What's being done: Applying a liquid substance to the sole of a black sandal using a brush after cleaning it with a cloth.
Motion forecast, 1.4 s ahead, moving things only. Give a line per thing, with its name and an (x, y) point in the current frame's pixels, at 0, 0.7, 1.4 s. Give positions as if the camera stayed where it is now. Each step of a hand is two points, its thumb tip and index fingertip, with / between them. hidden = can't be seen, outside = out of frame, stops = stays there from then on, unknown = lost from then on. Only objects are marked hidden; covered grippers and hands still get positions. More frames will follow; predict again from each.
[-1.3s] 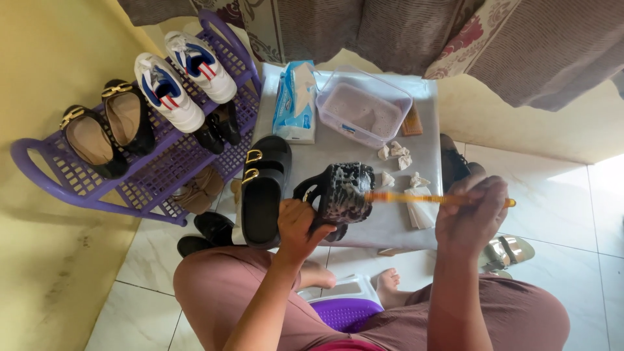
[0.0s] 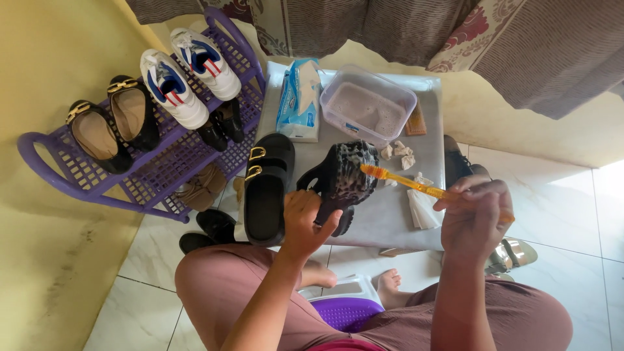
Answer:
right hand: (483, 192)/(468, 201) (484, 192)/(465, 201) (495, 208)/(476, 206)

